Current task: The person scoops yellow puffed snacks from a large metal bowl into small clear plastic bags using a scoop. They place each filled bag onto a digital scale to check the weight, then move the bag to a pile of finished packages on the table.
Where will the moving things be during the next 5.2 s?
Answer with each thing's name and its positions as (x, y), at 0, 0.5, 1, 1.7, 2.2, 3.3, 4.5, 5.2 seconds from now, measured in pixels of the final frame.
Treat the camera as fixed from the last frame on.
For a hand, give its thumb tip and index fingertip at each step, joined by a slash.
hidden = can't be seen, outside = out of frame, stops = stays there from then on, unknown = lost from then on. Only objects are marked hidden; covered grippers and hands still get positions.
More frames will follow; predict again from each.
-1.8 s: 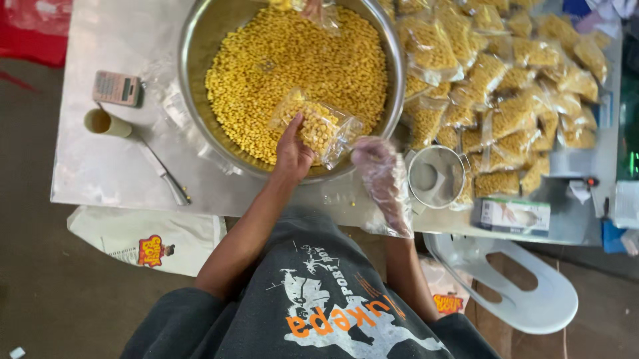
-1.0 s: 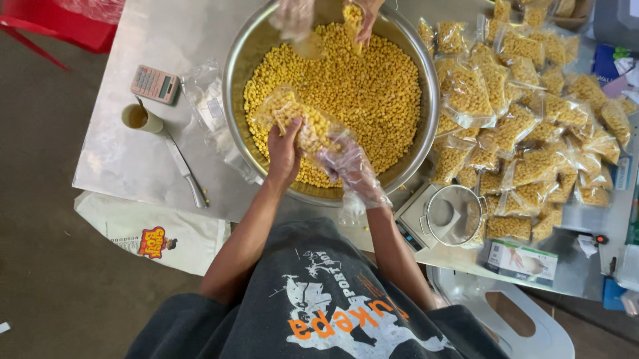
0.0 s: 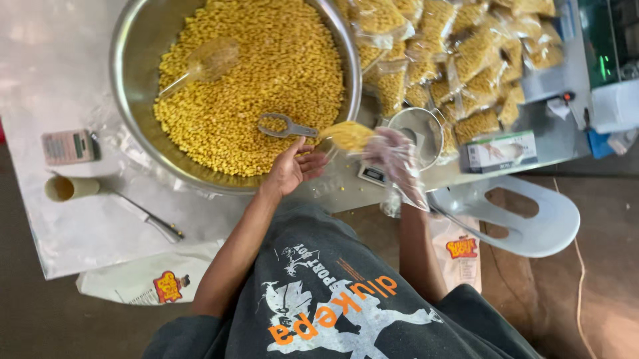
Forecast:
clear plastic bag of yellow snacks: (349, 137) (408, 152) (405, 149) (411, 146) (412, 163) (353, 169) (436, 70) hidden
left hand: (298, 140)/(309, 148) (314, 169)/(317, 174) (309, 190)/(308, 192) (321, 193)/(320, 191) (421, 177)/(416, 139) (351, 179)/(351, 172) (285, 173)/(290, 176) (237, 178)/(242, 192)
right hand: (375, 145)/(377, 132) (409, 185)/(420, 176) (421, 198)/(422, 193) (418, 175)/(423, 166) (436, 159)/(437, 155) (368, 172)/(372, 164) (453, 78)/(441, 76) (394, 139)/(392, 140)

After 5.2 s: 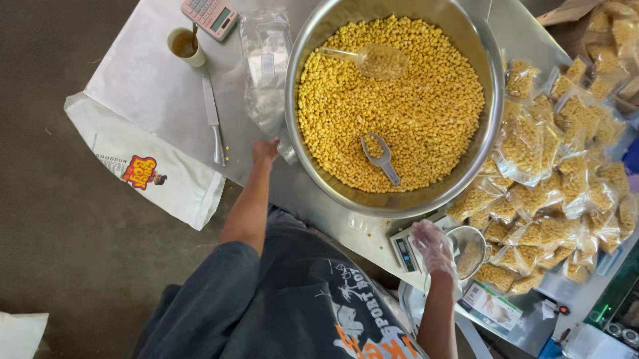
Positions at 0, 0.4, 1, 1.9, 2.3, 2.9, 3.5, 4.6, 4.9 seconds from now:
small clear plastic bag: hidden hidden (321, 123) (355, 183) (356, 185) (366, 194) (334, 177) (277, 140) (281, 138)
small gray metal scoop: (379, 157) (379, 157) (379, 157) (379, 157) (379, 157) (379, 157) (379, 157) (339, 150) (317, 135)
left hand: (280, 137)/(272, 151) (278, 139)/(272, 144) (294, 142)/(293, 139) (369, 208)/(364, 206) (369, 219)/(361, 207) (368, 207)/(355, 209) (342, 245)/(387, 191) (287, 155)/(276, 119) (289, 157)/(279, 119)
right hand: (428, 227)/(423, 225) (421, 236)/(417, 235) (351, 180)/(342, 172) (381, 201)/(366, 202) (366, 207)/(360, 211) (372, 240)/(364, 219) (359, 243)/(342, 212) (350, 153)/(352, 148) (332, 140)/(330, 136)

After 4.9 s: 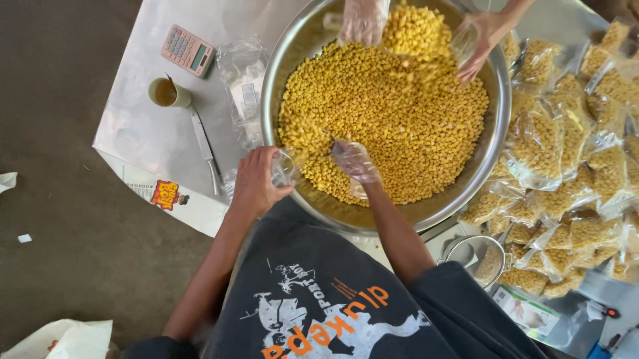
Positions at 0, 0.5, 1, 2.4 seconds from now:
small clear plastic bag: (283, 170) (347, 148) (375, 145) (346, 150)
small gray metal scoop: (329, 147) (401, 155) (427, 152) (411, 154)
left hand: (293, 187)/(278, 151) (352, 171)/(355, 122) (390, 172)/(394, 124) (351, 174)/(346, 126)
right hand: (343, 153)/(341, 149) (424, 177)/(424, 149) (460, 152)/(467, 150) (428, 176)/(433, 153)

